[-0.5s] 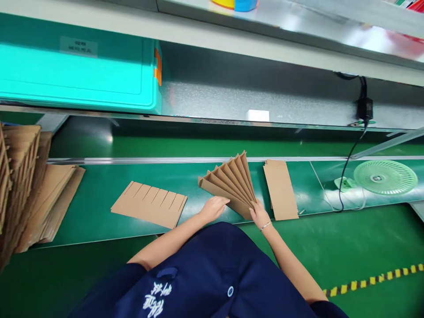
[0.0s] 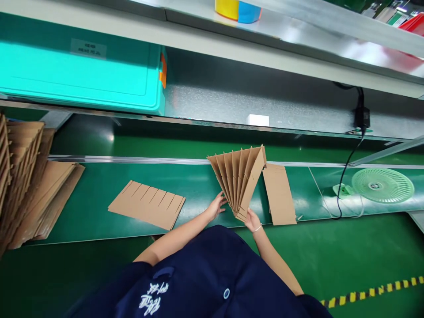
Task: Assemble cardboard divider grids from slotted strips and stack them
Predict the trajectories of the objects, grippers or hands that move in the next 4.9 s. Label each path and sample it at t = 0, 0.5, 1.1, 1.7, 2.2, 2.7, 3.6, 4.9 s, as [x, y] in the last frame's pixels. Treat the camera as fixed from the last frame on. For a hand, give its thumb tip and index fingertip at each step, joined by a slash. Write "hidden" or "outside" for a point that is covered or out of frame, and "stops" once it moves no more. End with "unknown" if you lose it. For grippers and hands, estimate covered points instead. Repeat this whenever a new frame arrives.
cardboard divider grid: [237, 178] [222, 178] [222, 180] [222, 180] [220, 180] [218, 178] stops
multi-slotted cardboard strip: [147, 204] [147, 204] [147, 204] [142, 202] [118, 188] [208, 196] [211, 206] [211, 205]
notched cardboard strip: [222, 184] [205, 179] [191, 185] [193, 180] stops
thin pile of slotted cardboard strips: [148, 206] [148, 206] [148, 206] [146, 205] [137, 204] stops
left hand: [223, 196]/[226, 191] [219, 187]/[209, 174] [195, 192]/[193, 181] [148, 212]/[139, 217] [103, 211]/[104, 209] [194, 201]/[198, 196] [191, 214]/[189, 221] [203, 211]/[200, 216]

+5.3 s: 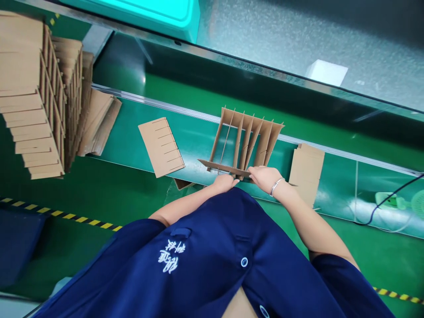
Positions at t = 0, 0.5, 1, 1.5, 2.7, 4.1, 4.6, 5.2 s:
left hand: [238, 180]/[231, 184] [230, 176]/[224, 180] unknown
right hand: [250, 175]/[250, 175] [251, 175]/[250, 175] [260, 180]/[257, 178] [261, 178]/[258, 178] [261, 176]/[258, 176] [259, 175]/[256, 173] [276, 180]/[270, 178] [275, 179]/[270, 178]

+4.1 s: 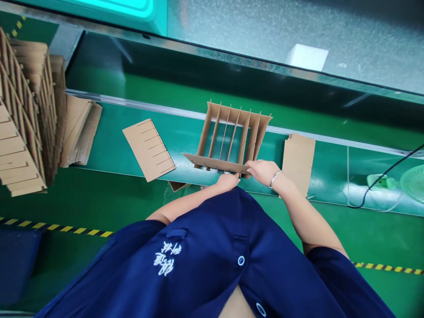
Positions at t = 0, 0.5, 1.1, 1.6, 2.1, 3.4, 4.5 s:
left hand: [239, 181]/[238, 174] [245, 191]/[249, 184] [246, 189]/[248, 180] [250, 191]/[252, 176] [255, 191]/[258, 177] [254, 192]/[262, 180] [248, 190]/[250, 179]
right hand: [248, 170]/[246, 168] [266, 173]/[261, 172] [265, 172]/[260, 172] [264, 171]/[259, 169] [262, 171]/[258, 169] [265, 172]/[262, 172] [264, 173]/[262, 172]

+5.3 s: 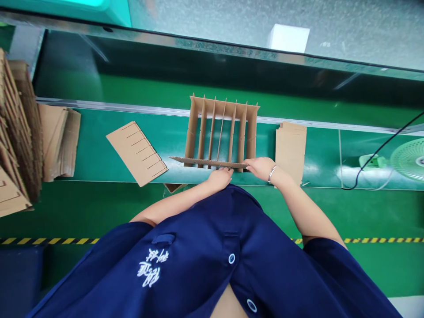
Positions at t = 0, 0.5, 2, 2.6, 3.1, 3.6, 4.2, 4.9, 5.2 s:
left hand: [232, 179]/[234, 170] [228, 181]/[231, 175] [185, 165]/[185, 165] [198, 165]/[198, 167] [211, 170]/[208, 169] [208, 167]/[207, 169] [209, 167]/[208, 168] [174, 160]/[178, 156] [173, 161]/[177, 160]
right hand: [247, 167]/[244, 166] [234, 171]/[230, 164] [203, 162]/[203, 160] [205, 162]/[205, 160] [204, 162]/[206, 160] [209, 164]/[209, 161] [221, 165]/[221, 164] [210, 167]/[208, 158] [201, 167]/[199, 159]

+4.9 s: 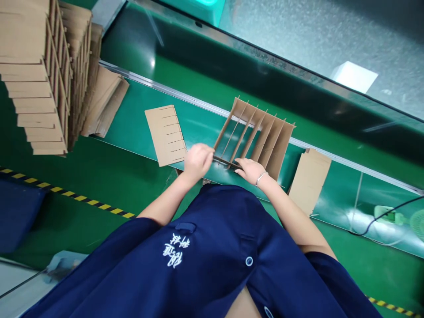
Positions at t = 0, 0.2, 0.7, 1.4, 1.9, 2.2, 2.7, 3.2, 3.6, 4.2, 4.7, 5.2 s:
left hand: [209, 154]/[212, 152] [201, 154]/[204, 154] [211, 160]/[209, 161] [210, 160]/[208, 161] [211, 161]/[210, 162] [214, 156]/[214, 146] [225, 164]/[227, 159] [226, 173]/[231, 168] [224, 173]/[226, 166] [226, 169]/[224, 170] [226, 169]/[225, 169] [230, 173]/[226, 174]
right hand: [236, 171]/[235, 162] [228, 168]/[227, 160] [230, 165]/[228, 164] [216, 158]/[216, 157] [214, 160]/[214, 154] [266, 170]/[265, 162] [249, 177]/[249, 169] [247, 173]/[243, 172] [242, 174]/[240, 169] [241, 171]/[239, 170] [240, 171]/[239, 170] [245, 178]/[242, 170]

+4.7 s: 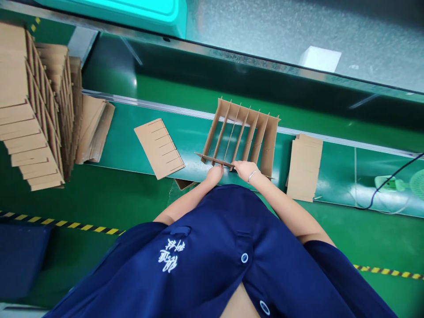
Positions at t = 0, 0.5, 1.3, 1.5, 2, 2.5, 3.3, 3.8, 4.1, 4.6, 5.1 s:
left hand: [222, 168]/[222, 170] [227, 172]/[224, 174] [230, 171]/[228, 171] [230, 170]/[228, 171] [240, 174]/[237, 174] [242, 176]/[237, 179] [250, 174]/[248, 177] [261, 174]/[261, 173] [259, 172]/[256, 173] stops
right hand: [235, 168]/[234, 168] [241, 174]/[236, 166] [240, 170]/[238, 168] [244, 173]/[240, 166] [252, 173]/[247, 171] [252, 175]/[247, 170] [266, 175]/[261, 167] [260, 181]/[262, 177] [258, 179]/[258, 178] stops

